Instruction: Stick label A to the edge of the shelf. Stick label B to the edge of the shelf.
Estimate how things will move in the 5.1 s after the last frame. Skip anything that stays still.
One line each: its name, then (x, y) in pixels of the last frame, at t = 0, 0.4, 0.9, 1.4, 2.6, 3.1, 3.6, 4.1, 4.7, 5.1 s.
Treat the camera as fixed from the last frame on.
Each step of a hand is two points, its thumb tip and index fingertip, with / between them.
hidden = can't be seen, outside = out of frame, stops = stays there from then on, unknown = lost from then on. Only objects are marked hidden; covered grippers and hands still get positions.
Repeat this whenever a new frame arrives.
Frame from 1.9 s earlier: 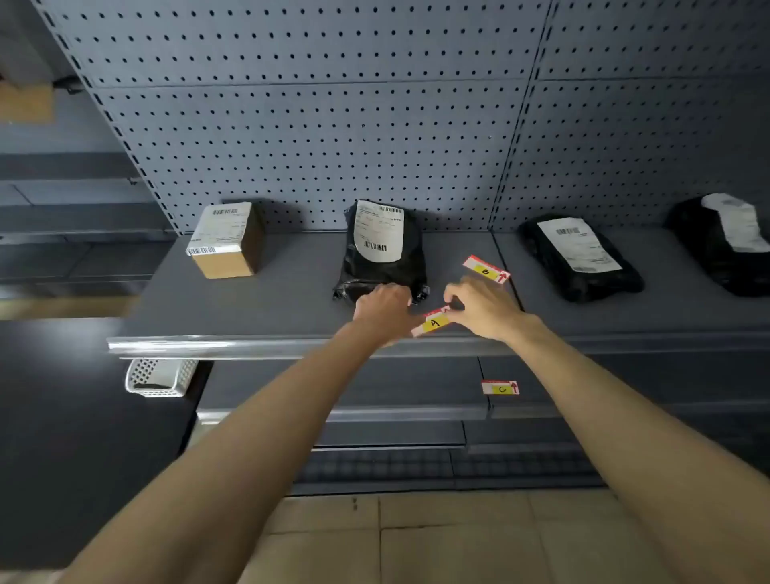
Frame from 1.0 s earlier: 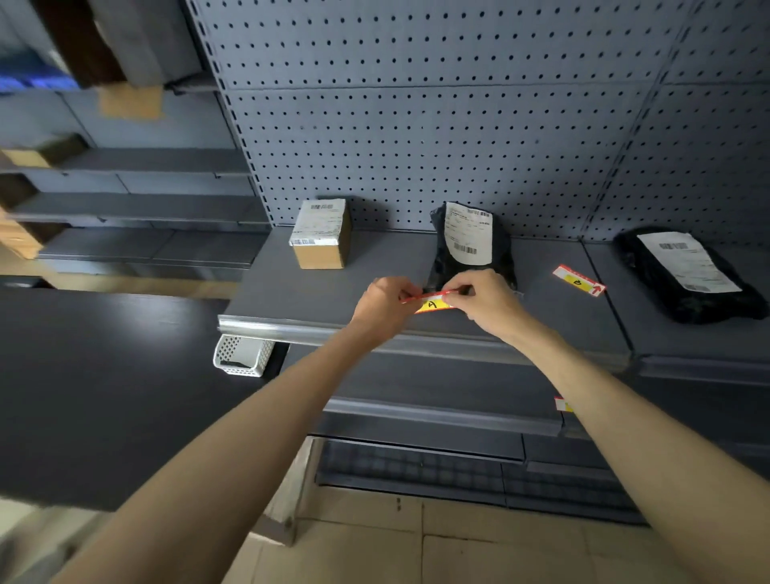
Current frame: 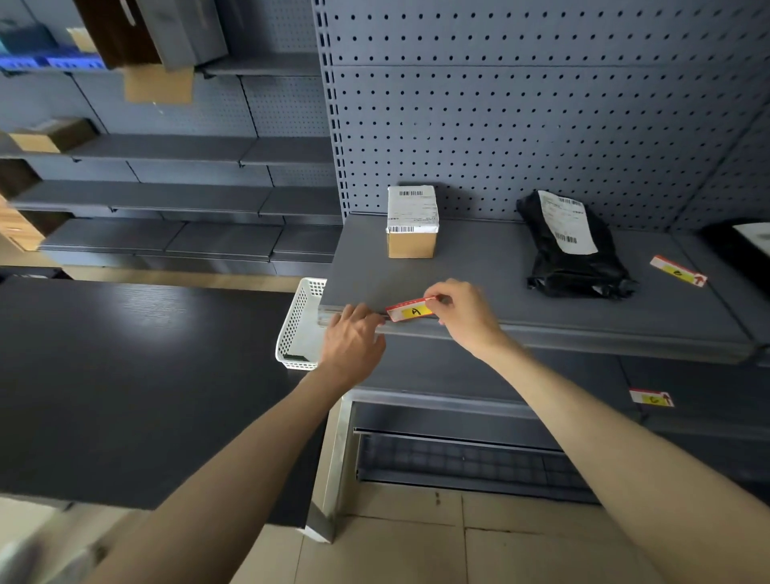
red and yellow label marked B: (679, 271) (679, 271) (679, 271) (679, 271) (692, 269) (633, 301) (605, 328) (589, 333) stops
left hand: (380, 331)/(384, 318) (377, 336)/(383, 319) (427, 311)/(421, 304) (629, 297)/(623, 286) (691, 263)/(688, 264) (609, 310)/(600, 312) (567, 353)/(565, 330) (566, 358)/(567, 336) (683, 367)/(670, 374) (749, 410)/(732, 406)
right hand: (430, 298)/(422, 299) (422, 301)/(415, 309) (473, 303)/(478, 300) (689, 303)/(699, 308) (711, 268)/(708, 266) (669, 292)/(659, 295) (632, 316)/(624, 322) (613, 316)/(602, 329) (705, 369)/(715, 373) outside

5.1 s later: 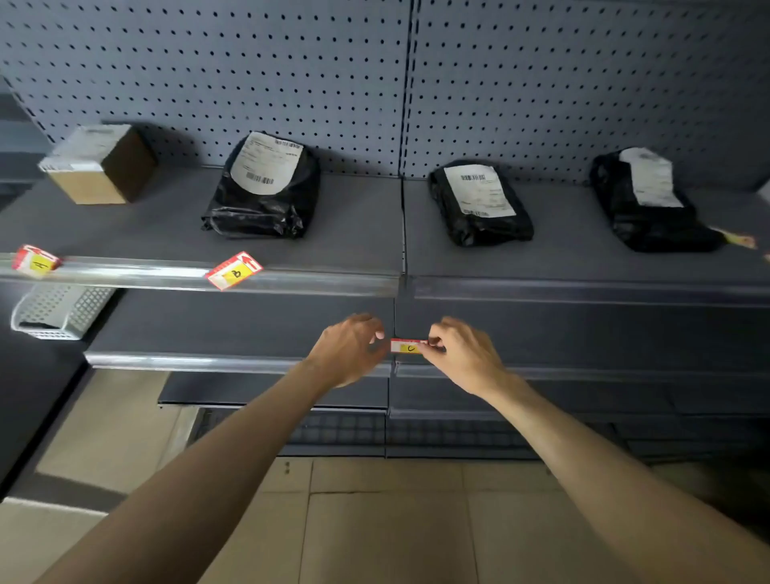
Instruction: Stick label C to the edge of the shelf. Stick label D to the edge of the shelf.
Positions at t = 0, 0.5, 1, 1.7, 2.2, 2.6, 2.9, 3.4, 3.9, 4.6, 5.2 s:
red and yellow label marked C: (408, 347) (410, 346) (406, 341) (467, 318) (512, 268) (498, 269) (491, 271) (486, 281) stops
red and yellow label marked D: hidden hidden hidden outside outside outside outside outside outside outside (758, 259)
left hand: (386, 338)/(382, 337) (401, 348)/(396, 338) (397, 349)/(393, 337) (456, 315)/(456, 317) (466, 290)/(466, 279) (472, 296)/(474, 277) (468, 296)/(470, 277) (470, 292)/(475, 276) (568, 243)/(558, 241) outside outside
right hand: (420, 341)/(439, 345) (429, 351)/(435, 350) (420, 353)/(425, 341) (492, 315)/(487, 314) (545, 259)/(540, 262) (528, 258)/(522, 262) (522, 259)/(516, 265) (509, 263)/(502, 261) (651, 260)/(653, 271) outside outside

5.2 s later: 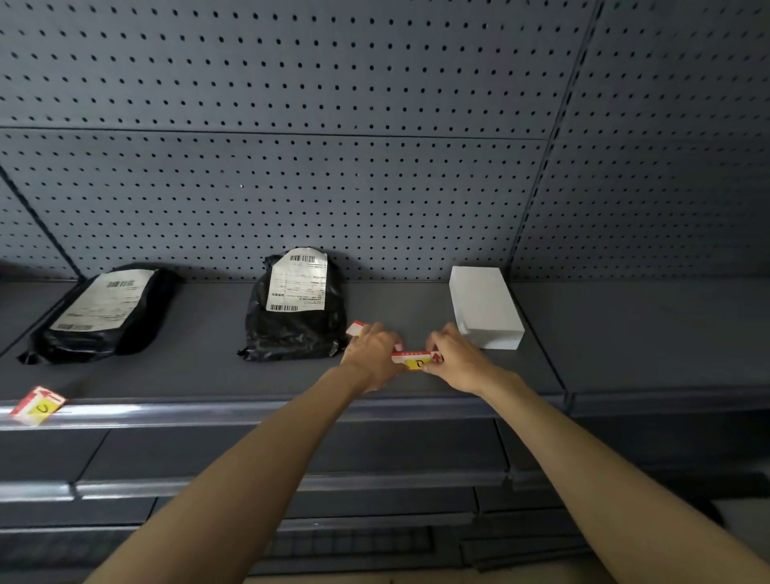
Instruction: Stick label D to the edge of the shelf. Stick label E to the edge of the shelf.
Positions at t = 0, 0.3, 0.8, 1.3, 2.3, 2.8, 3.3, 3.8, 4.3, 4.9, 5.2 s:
red and yellow label marked D: (416, 359) (410, 359) (291, 383) (267, 395) stops
red and yellow label marked E: (357, 329) (357, 329) (357, 329) (357, 329) (357, 329) (357, 329) (378, 335) (395, 333) (511, 393) (550, 395) (540, 391)
left hand: (406, 367)/(399, 348) (392, 357)/(392, 350) (231, 399)/(235, 402) (212, 433)/(226, 405) (285, 348)/(286, 343) (367, 321)/(370, 308) (362, 333)/(369, 321) (389, 332)/(385, 330) (474, 414)/(467, 404) (488, 439)/(484, 404) (492, 428)/(486, 401)
right hand: (422, 366)/(430, 352) (418, 356)/(419, 346) (295, 381)/(291, 380) (269, 391)/(266, 399) (327, 353)/(344, 351) (389, 322)/(404, 311) (375, 345)/(394, 332) (412, 332)/(412, 332) (530, 386)/(526, 386) (566, 388)/(563, 389) (554, 385)/(551, 384)

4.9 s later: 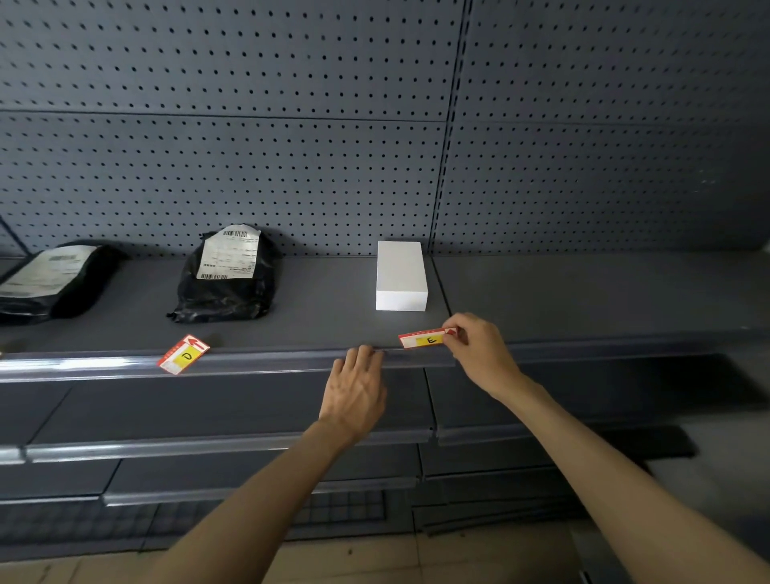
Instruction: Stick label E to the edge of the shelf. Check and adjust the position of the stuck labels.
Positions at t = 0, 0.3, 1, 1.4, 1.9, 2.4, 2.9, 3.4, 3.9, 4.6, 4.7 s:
red and yellow label marked E: (427, 338) (420, 337) (409, 349) (409, 349) hidden hidden hidden hidden hidden hidden hidden
left hand: (380, 381)/(381, 353) (383, 371)/(383, 351) (368, 358)/(365, 347) (190, 336)/(178, 346) outside outside outside outside outside outside outside
right hand: (445, 335)/(443, 336) (437, 333)/(435, 333) (409, 334)/(416, 321) (220, 338)/(256, 333) outside outside outside outside outside outside outside

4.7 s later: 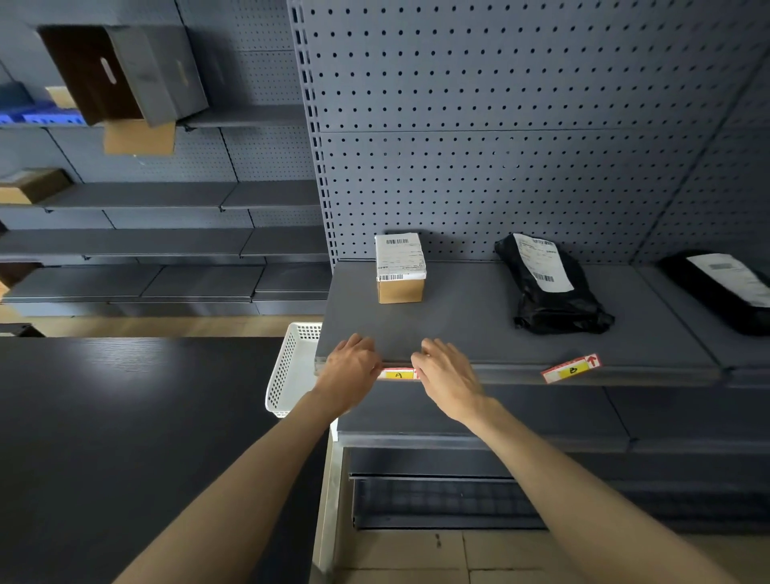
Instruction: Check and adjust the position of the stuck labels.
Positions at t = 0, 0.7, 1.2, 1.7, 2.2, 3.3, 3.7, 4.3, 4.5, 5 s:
left hand: (382, 362)/(378, 363) (535, 356)/(525, 352) (553, 371)/(548, 366) (555, 367)/(551, 366) (577, 359)/(571, 357) outside outside outside outside outside
right hand: (422, 366)/(421, 368) (579, 358)/(583, 347) (608, 355)/(604, 358) (612, 362)/(611, 367) (624, 362)/(623, 354) outside outside outside outside outside

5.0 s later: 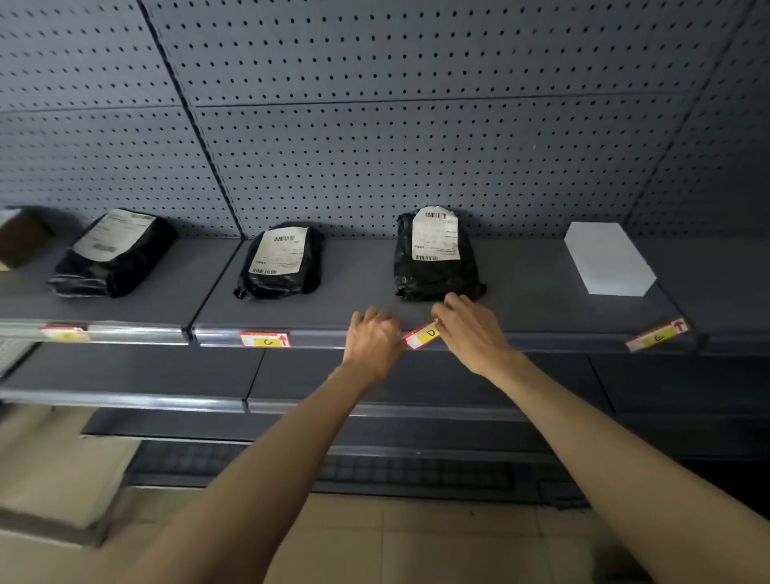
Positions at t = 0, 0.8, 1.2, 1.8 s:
red and yellow label marked D: (423, 335) (441, 343) stops
left hand: (403, 335)/(398, 329) (412, 323)/(407, 320) (516, 297)/(500, 292) (641, 335)/(625, 327)
right hand: (440, 321)/(437, 315) (464, 325)/(468, 321) (593, 311)/(602, 306) (694, 324)/(690, 313)

